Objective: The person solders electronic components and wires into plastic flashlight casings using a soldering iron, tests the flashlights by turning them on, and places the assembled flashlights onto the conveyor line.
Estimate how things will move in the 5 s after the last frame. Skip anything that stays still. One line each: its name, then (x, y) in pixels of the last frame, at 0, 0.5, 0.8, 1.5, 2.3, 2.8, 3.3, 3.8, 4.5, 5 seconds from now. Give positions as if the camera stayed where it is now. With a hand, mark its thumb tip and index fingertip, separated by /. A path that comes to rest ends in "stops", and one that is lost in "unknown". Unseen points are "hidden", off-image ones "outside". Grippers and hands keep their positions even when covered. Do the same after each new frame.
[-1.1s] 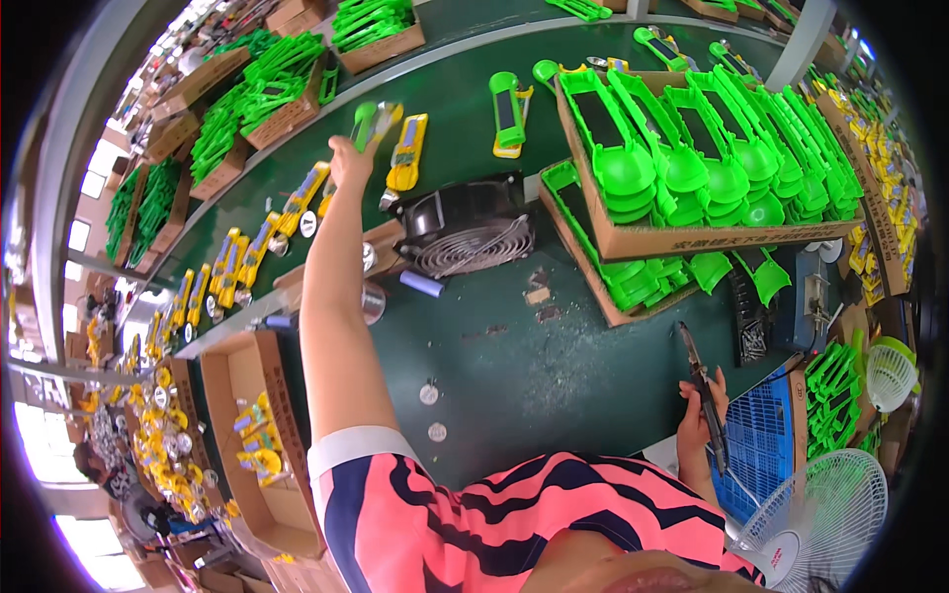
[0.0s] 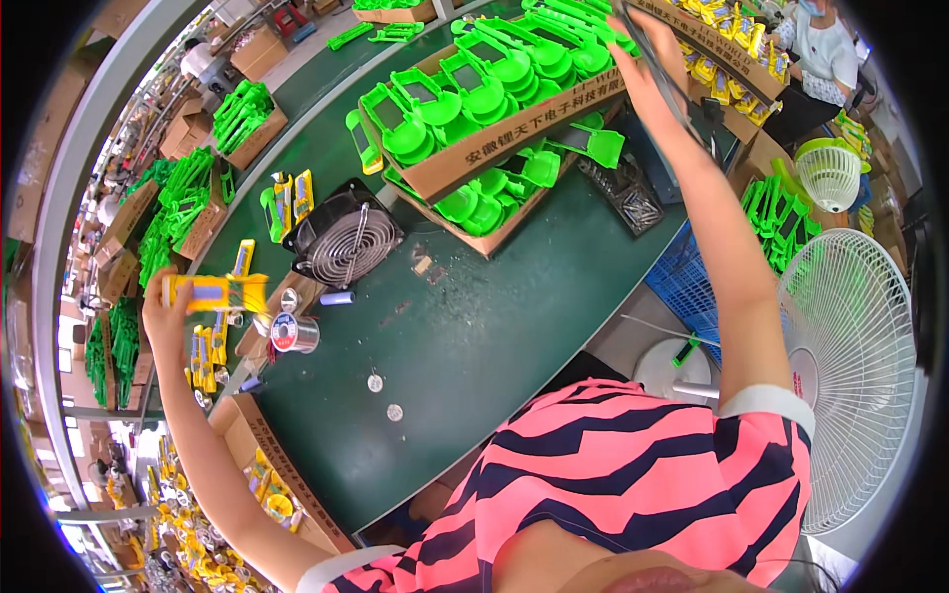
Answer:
soldering iron: (652, 62) (660, 134) (661, 186) (553, 355) (540, 320) (539, 320) (578, 334) (562, 339) (561, 337) (547, 343)
yellow flashlight casing with circuit board: (216, 292) (481, 393) (489, 389) (491, 397) stops
green flashlight casing with solar panel: hidden hidden (556, 205) (495, 354) (483, 367) (483, 368) (498, 360) (500, 360) (504, 358) (469, 371)
left hand: (185, 287)/(176, 273) (437, 413)/(398, 419) (493, 402)/(489, 389) (442, 381)/(440, 378) (458, 382)/(461, 379) (456, 379)/(459, 379) (455, 379)/(455, 381) (445, 384)/(447, 383) (497, 388)/(499, 376) (481, 372)/(483, 369)
right hand: (624, 39)/(620, 19) outside (627, 216)/(623, 191) (548, 362)/(534, 348) (522, 335)/(521, 332) (519, 338)/(518, 333) (553, 351)/(548, 332) (548, 361)/(542, 323) (546, 362)/(541, 322) (535, 359)/(522, 333)

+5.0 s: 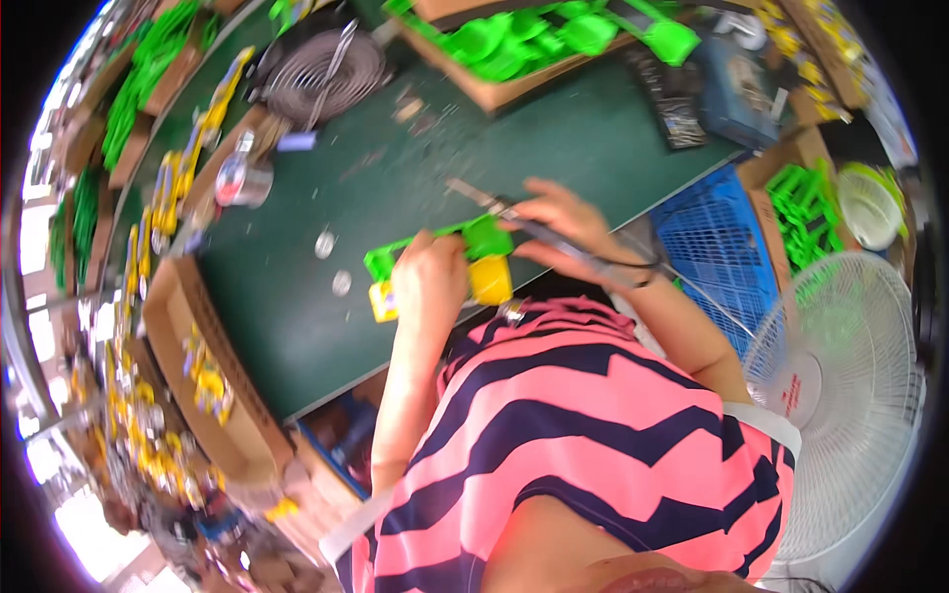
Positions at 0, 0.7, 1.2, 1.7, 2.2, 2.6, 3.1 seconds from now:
soldering iron: (543, 234) (561, 190) (568, 209) (471, 269) (499, 226) (555, 265) (577, 258)
yellow flashlight casing with circuit board: (451, 288) (451, 288) (451, 288) (451, 288) (451, 255) (456, 255) (449, 260)
left hand: (453, 251)/(456, 248) (447, 254)/(453, 245) (448, 255)/(452, 249) (441, 253)/(434, 252) (455, 272)/(453, 264) stops
right hand: (522, 249)/(515, 213) (530, 212)/(531, 199) (546, 224)/(546, 209) (481, 311)/(467, 248) (490, 272)/(475, 205) (526, 276)/(529, 252) (562, 263)/(565, 243)

